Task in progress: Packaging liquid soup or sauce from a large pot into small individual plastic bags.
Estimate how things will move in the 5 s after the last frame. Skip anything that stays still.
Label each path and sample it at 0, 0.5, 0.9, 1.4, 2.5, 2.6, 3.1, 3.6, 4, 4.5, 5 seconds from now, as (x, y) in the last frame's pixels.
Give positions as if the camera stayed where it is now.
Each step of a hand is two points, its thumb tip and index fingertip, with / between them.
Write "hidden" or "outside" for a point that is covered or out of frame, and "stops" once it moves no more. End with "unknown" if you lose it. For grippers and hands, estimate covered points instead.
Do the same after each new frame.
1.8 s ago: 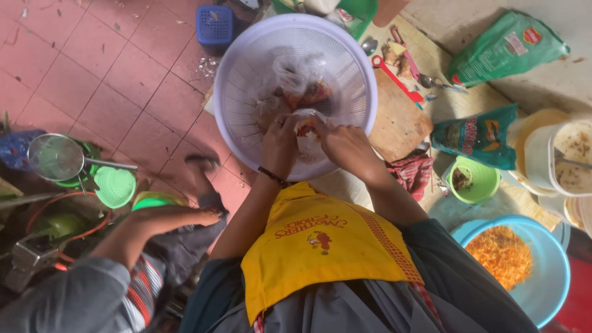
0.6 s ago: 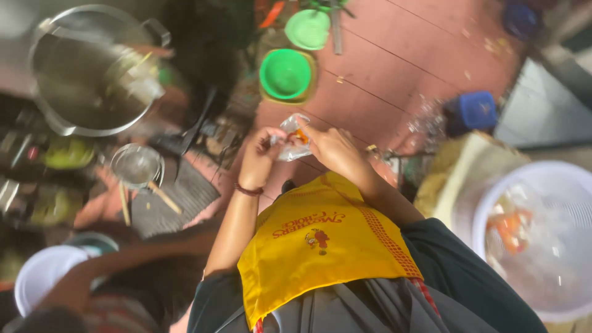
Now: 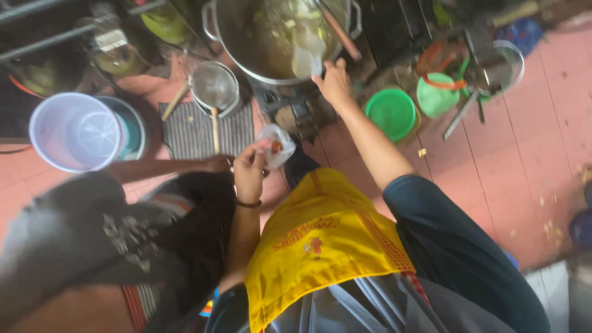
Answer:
small clear plastic bag: (275, 147) (191, 84) (189, 100) (187, 94) (195, 63) (196, 55) (212, 14) (250, 9) (257, 44) (260, 39) (261, 32)
translucent plastic measuring cup: (308, 57) (279, 17) (280, 3) (262, 37) (250, 19) (251, 16) outside outside outside (290, 10) (306, 49)
left hand: (265, 154)/(269, 146) (183, 98)/(184, 89) (181, 109)/(183, 104) (181, 105)/(179, 96) (184, 76)/(181, 62) (185, 66)/(181, 51) (206, 16)/outside (246, 10)/outside (259, 25)/(262, 8) (256, 39)/(256, 18) (250, 35)/(253, 15)
right hand: (312, 81)/(321, 71) (290, 30)/(295, 22) (274, 11)/(276, 7) (263, 39)/(261, 38) (262, 27)/(266, 20) (264, 24)/(268, 18) (279, 5)/outside outside (252, 11)/(258, 5) (296, 12)/outside (313, 66)/(324, 55)

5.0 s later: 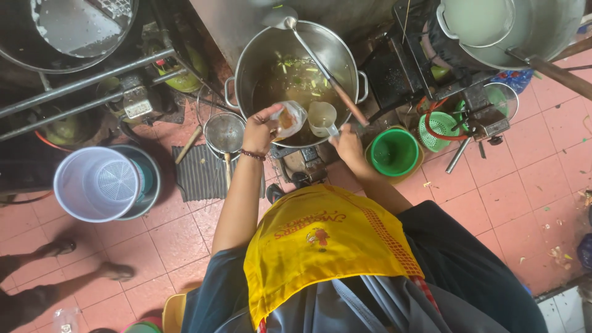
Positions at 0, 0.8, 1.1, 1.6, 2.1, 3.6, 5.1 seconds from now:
small clear plastic bag: (287, 120) (321, 167) (356, 213) (453, 325) outside outside outside
left hand: (277, 124)/(280, 107) (309, 152)/(316, 142) (371, 210)/(374, 199) (440, 318)/(441, 321) outside outside outside
right hand: (329, 135)/(339, 126) (329, 174)/(339, 162) (352, 211)/(368, 200) outside outside outside outside

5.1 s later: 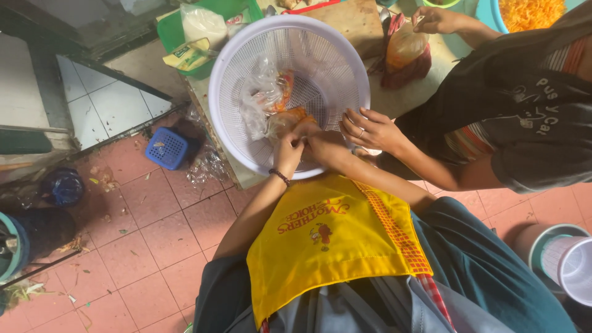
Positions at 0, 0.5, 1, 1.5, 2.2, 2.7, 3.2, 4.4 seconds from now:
small clear plastic bag: (305, 134) (304, 139) (299, 134) (289, 123) stops
small clear plastic bag: (259, 109) (259, 109) (257, 110) (223, 236) outside outside outside outside
left hand: (303, 139)/(299, 136) (282, 124)/(288, 118) (251, 113)/(252, 106) (212, 235)/(201, 231) outside outside outside outside
right hand: (305, 149)/(312, 146) (310, 155)/(319, 147) (300, 165)/(303, 158) (229, 203)/(228, 199) outside outside outside outside

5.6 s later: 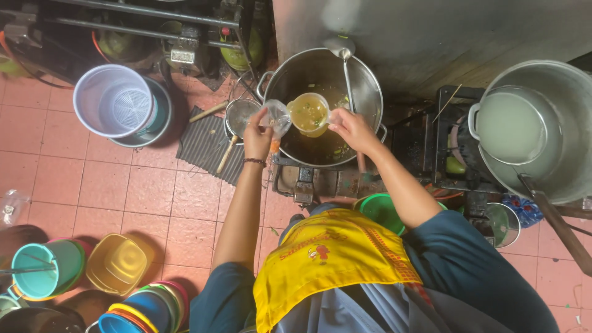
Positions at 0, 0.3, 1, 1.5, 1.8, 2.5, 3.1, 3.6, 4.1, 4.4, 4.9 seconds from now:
small clear plastic bag: (275, 122) (296, 133) (308, 157) (298, 145) (281, 166) outside outside outside outside outside outside
translucent plastic measuring cup: (309, 114) (310, 121) (335, 118) (340, 145) (338, 146) hidden hidden hidden hidden hidden hidden
left hand: (270, 128)/(265, 109) (289, 131)/(291, 109) (305, 141)/(305, 128) (292, 149)/(289, 127) (275, 177)/(270, 152) outside outside outside outside outside outside
right hand: (330, 125)/(333, 115) (314, 129)/(315, 115) (305, 139)/(306, 137) (344, 158)/(358, 151) (336, 173)/(342, 173) outside outside outside outside outside outside

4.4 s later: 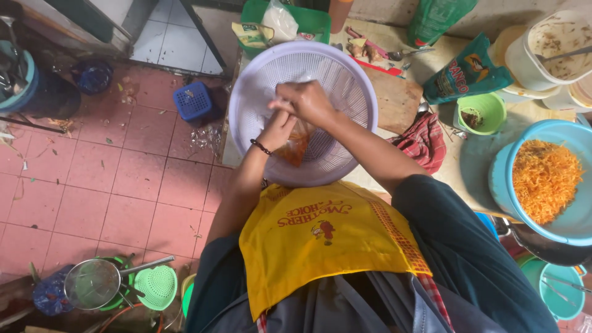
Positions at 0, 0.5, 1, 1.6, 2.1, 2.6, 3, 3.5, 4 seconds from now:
small clear plastic bag: (294, 139) (290, 132) (305, 140) (395, 123) (319, 132) (323, 140) (323, 143) (320, 145) (327, 134)
left hand: (297, 117)/(296, 108) (305, 97)/(311, 95) (312, 124)/(308, 115) (343, 97)/(340, 92) (320, 104)/(321, 101) (323, 125)/(324, 122) (327, 132)/(328, 132) (321, 133)/(317, 130) (294, 103)/(301, 100)
right hand: (272, 104)/(285, 98) (303, 103)/(277, 84) (328, 122)/(322, 108) (349, 100)/(351, 108) (322, 108)/(322, 105) (321, 131)/(325, 124) (325, 133)/(326, 127) (318, 137)/(320, 132) (344, 128)/(350, 127)

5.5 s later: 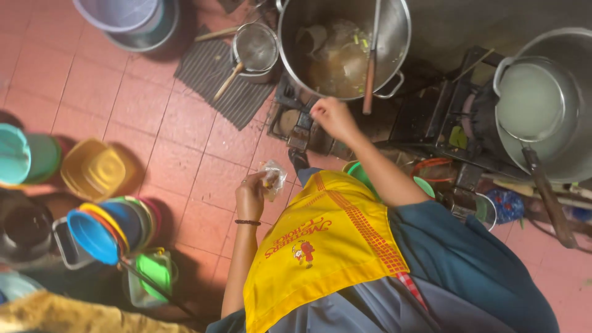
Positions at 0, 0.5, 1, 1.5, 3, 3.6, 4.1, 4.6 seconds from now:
small clear plastic bag: (272, 179) (269, 99) (249, 75) (251, 51) (276, 17) (220, 11) (216, 26) (219, 32)
translucent plastic measuring cup: (313, 40) (313, 40) (314, 38) (332, 74) (332, 75) (349, 72) (364, 53) (358, 34)
left hand: (257, 185)/(264, 176) (252, 123)/(258, 116) (233, 96)/(240, 92) (232, 65)/(244, 62) (252, 21)/(268, 14) (197, 29)/(206, 15) (192, 50)/(198, 36) (197, 57)/(201, 44)
right hand: (312, 118)/(313, 116) (320, 62)/(321, 55) (321, 51)/(321, 50) (311, 76)/(314, 77) (337, 88)/(334, 91) (354, 82)/(354, 84) (367, 58)/(365, 60) (359, 38)/(358, 40)

